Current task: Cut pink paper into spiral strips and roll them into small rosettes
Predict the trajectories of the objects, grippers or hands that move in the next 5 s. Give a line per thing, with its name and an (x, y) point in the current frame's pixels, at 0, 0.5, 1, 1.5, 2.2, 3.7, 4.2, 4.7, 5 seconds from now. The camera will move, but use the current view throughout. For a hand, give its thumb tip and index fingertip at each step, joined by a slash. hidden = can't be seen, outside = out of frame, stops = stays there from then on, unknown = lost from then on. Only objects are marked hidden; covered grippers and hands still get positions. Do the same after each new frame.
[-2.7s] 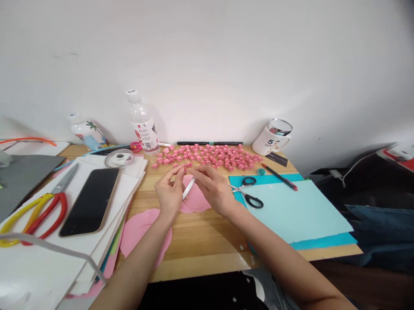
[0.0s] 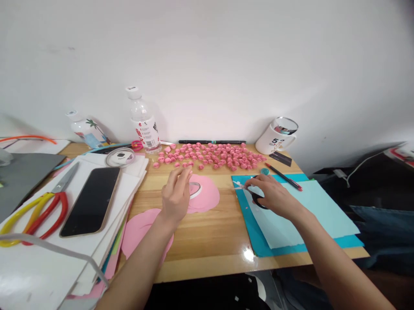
thin roll of double-sided tape: (191, 189) (191, 198) stops
small pink paper rosette: (190, 171) (201, 176) (201, 177) (202, 174) (198, 173) (195, 171) (193, 172) (198, 174) (197, 175)
left hand: (189, 176)/(194, 168) (201, 178)/(203, 175) (202, 176)/(203, 173) (202, 177)/(202, 172) (197, 174)/(197, 168) (196, 172)/(196, 169) (193, 172)/(193, 167) (198, 174)/(197, 170) (197, 174)/(199, 174)
right hand: (261, 196)/(246, 188) (244, 186)/(242, 188) (242, 187)/(242, 190) (228, 182)/(232, 189) (205, 177)/(204, 180) (200, 173)/(196, 176) (196, 172)/(196, 175) (202, 174)/(201, 177) (201, 176)/(208, 178)

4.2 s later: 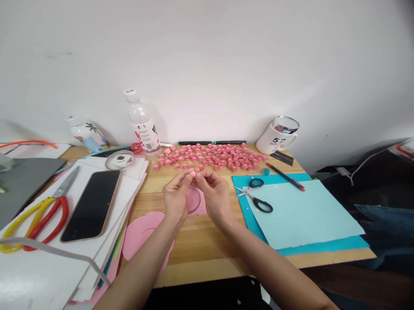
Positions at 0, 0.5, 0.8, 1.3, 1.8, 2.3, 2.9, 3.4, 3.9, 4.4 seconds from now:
small pink paper rosette: (193, 174) (197, 176) (197, 177) (203, 181) (204, 181) (202, 180) (195, 176) (200, 179) stops
left hand: (193, 174)/(192, 169) (197, 176)/(197, 172) (197, 176)/(198, 176) (203, 181)/(203, 178) (204, 182)/(204, 179) (203, 179)/(203, 177) (196, 175)/(195, 176) (199, 176)/(200, 179) (200, 176)/(201, 175) (201, 178)/(202, 177)
right hand: (196, 174)/(195, 178) (201, 177)/(201, 179) (201, 178)/(207, 180) (205, 181)/(202, 182) (206, 181)/(204, 183) (206, 182)/(202, 183) (216, 175)/(212, 186) (208, 185)/(202, 183) stops

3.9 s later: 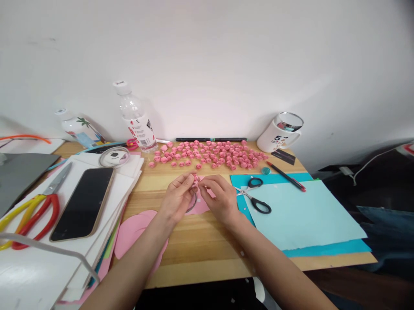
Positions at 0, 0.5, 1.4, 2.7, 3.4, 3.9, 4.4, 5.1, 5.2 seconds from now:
left hand: (194, 176)/(196, 175) (196, 178)/(198, 177) (199, 181)/(198, 178) (201, 182)/(198, 175) (164, 168)/(162, 164) (167, 168)/(166, 161) (171, 170)/(172, 168) (191, 177)/(189, 166) (197, 182)/(196, 173)

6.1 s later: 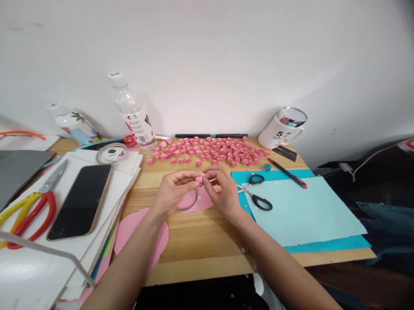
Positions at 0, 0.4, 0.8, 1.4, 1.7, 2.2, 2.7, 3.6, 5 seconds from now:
left hand: (202, 183)/(201, 175) (202, 183)/(201, 176) (201, 181)/(198, 173) (202, 180)/(197, 169) (201, 179)/(195, 164) (199, 181)/(199, 166) (199, 183)/(206, 175) (199, 185)/(204, 181) (197, 177)/(193, 171)
right hand: (205, 179)/(203, 181) (205, 181)/(203, 182) (206, 177)/(205, 178) (204, 180)/(202, 180) (203, 179)/(202, 175) (202, 179)/(201, 175) (205, 175)/(203, 178) (207, 173)/(204, 181) (210, 169)/(200, 177)

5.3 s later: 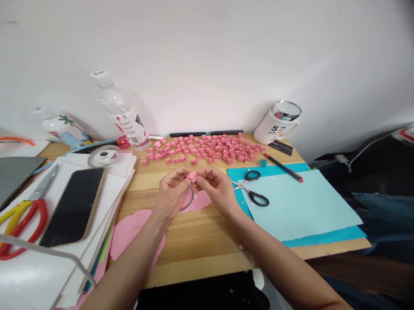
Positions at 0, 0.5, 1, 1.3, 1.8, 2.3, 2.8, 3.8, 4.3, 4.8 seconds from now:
small pink paper rosette: (192, 177) (195, 178) (195, 178) (195, 179) (192, 176) (194, 177) (196, 177) (193, 175) (191, 177) (191, 155)
left hand: (193, 178)/(190, 172) (198, 180)/(195, 175) (196, 180)/(194, 175) (196, 179)/(193, 175) (193, 176)/(191, 173) (192, 175)/(192, 173) (196, 178)/(194, 174) (193, 176)/(193, 171) (193, 176)/(193, 174) (174, 166)/(177, 168)
right hand: (196, 178)/(195, 176) (199, 181)/(197, 181) (200, 185)/(197, 189) (201, 184)/(196, 185) (199, 180)/(197, 177) (200, 177)/(199, 176) (201, 176)/(203, 175) (198, 176)/(198, 174) (194, 182)/(191, 180) (191, 156)/(190, 158)

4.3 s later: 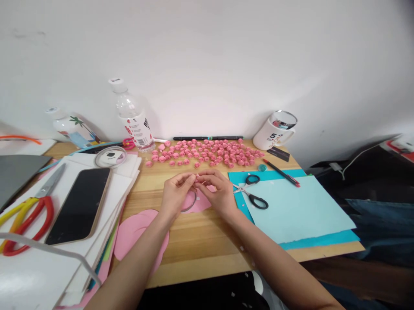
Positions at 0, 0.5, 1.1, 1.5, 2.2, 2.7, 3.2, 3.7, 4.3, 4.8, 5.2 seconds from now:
thin roll of double-sided tape: (186, 198) (182, 198) (182, 198) (184, 197) (163, 188) (163, 185) (160, 189) stops
small pink paper rosette: (196, 178) (195, 158) (198, 157) hidden hidden hidden hidden hidden hidden hidden hidden
spiral-cut pink paper circle: (197, 197) (197, 197) (197, 197) (197, 197) (197, 197) (197, 197) (195, 192) (196, 187) (198, 181) (206, 172) (195, 168)
left hand: (197, 177)/(197, 175) (180, 167)/(182, 170) (172, 179)/(175, 166) (178, 184)/(183, 173) (156, 179)/(163, 173) (153, 177)/(160, 170) (192, 186)/(188, 174) (193, 184)/(191, 175) (193, 177)/(189, 170) (205, 192)/(212, 173) (193, 172)/(193, 160)
right hand: (199, 183)/(195, 181) (195, 159)/(194, 161) (197, 159)/(194, 158) (201, 187)/(196, 184) (199, 201)/(200, 203) (198, 197)/(203, 201) (203, 195)/(206, 186) (203, 181)/(205, 177) (213, 170)/(209, 165) (209, 175)/(211, 164) (212, 172)/(213, 160)

